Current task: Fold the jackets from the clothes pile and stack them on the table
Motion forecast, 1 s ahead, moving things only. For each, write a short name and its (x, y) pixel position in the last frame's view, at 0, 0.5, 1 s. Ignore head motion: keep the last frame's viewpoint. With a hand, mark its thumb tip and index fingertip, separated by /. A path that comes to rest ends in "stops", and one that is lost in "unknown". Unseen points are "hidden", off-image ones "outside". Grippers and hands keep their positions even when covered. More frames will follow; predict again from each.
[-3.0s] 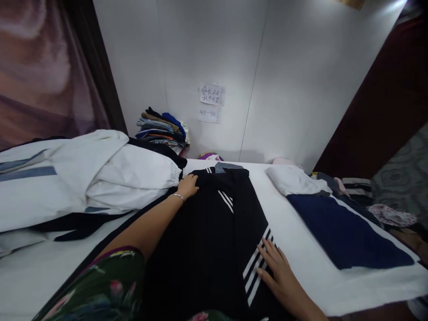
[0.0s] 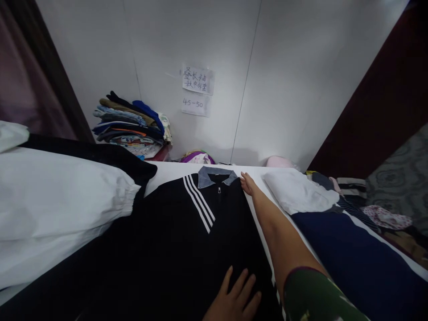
black jacket with white stripes and gray collar: (187, 259) (186, 265) (183, 289)

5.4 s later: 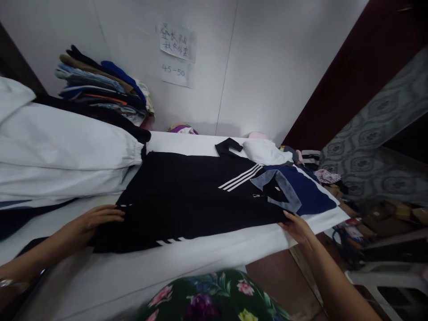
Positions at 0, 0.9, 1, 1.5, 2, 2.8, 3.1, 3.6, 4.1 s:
black jacket with white stripes and gray collar: (187, 198) (193, 194) (194, 195) (197, 197) (200, 197) (194, 201) (192, 200) (192, 197) (193, 195)
right hand: (283, 211)/(285, 210) (291, 214)/(287, 211) (283, 211)/(278, 207) (276, 206)/(273, 206) (246, 208)/(243, 196) (222, 214)/(220, 197) (226, 202)/(222, 190) (222, 154)/(221, 150) unknown

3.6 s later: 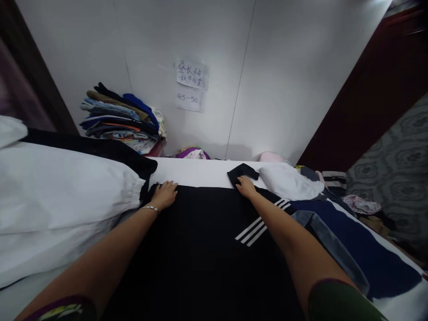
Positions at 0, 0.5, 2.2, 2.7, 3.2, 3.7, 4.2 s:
black jacket with white stripes and gray collar: (201, 245) (202, 242) (206, 264) (206, 262) (204, 273) (206, 263) (207, 262)

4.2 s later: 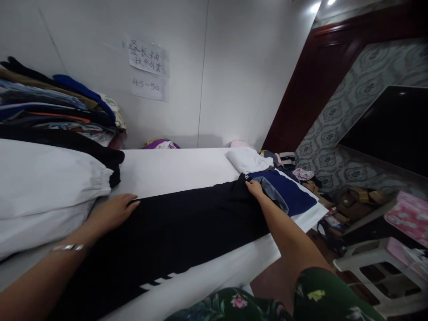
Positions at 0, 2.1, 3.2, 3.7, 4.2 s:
black jacket with white stripes and gray collar: (186, 226) (184, 224) (212, 220) (188, 227) (184, 229)
right hand: (246, 182)/(247, 186) (267, 208)/(264, 203) (266, 249)/(267, 237) (252, 213)/(250, 195) (255, 199)/(249, 196)

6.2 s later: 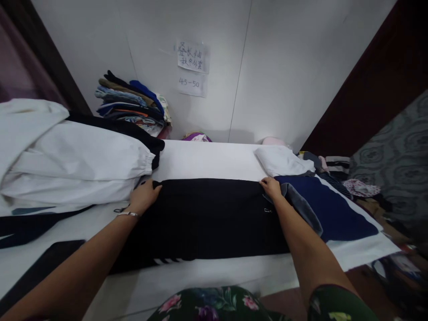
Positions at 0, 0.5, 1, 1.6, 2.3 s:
left hand: (161, 184)/(154, 185) (160, 189)/(153, 189) (157, 192)/(150, 187) (133, 207)/(131, 206) (142, 201)/(135, 214)
right hand: (260, 181)/(260, 182) (250, 188)/(251, 182) (232, 195)/(232, 185) (228, 199)/(228, 190) unknown

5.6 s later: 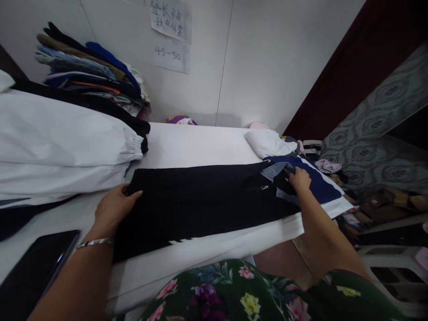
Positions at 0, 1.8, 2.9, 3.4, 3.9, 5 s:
black jacket with white stripes and gray collar: (204, 200) (226, 197) (260, 194) (257, 196) (251, 196) (199, 208)
right hand: (289, 171)/(291, 167) (231, 168)/(220, 159) unknown

